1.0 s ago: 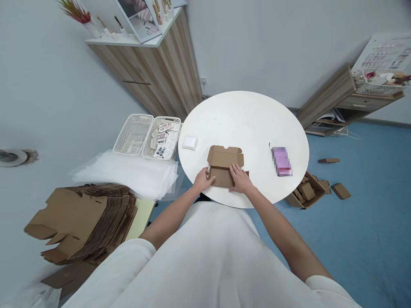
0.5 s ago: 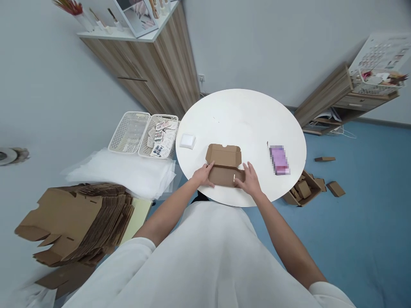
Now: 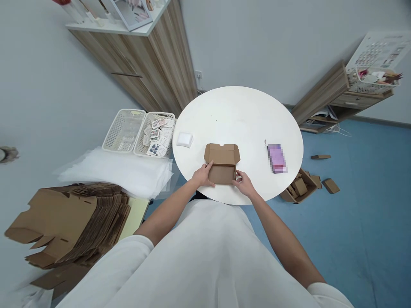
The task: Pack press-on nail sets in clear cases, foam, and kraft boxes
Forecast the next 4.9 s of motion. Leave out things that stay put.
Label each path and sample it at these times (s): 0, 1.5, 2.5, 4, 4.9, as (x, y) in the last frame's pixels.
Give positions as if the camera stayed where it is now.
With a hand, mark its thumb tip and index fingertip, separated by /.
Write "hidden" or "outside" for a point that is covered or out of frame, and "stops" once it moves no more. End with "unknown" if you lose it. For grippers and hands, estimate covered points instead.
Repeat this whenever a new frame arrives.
brown kraft mailer box: (222, 164) (233, 156) (231, 153) (233, 155) (227, 171)
white foam-wrapped nail case: (184, 139) (184, 139) (187, 140) (231, 167) hidden
left hand: (215, 187)/(213, 161) (220, 174)/(221, 164) (183, 145)/(182, 140) (216, 146)/(215, 148) (213, 161)/(216, 167)
right hand: (234, 181)/(235, 171) (246, 172)/(246, 169) (191, 144)/(195, 143) (254, 149)/(251, 150) (250, 169)/(241, 170)

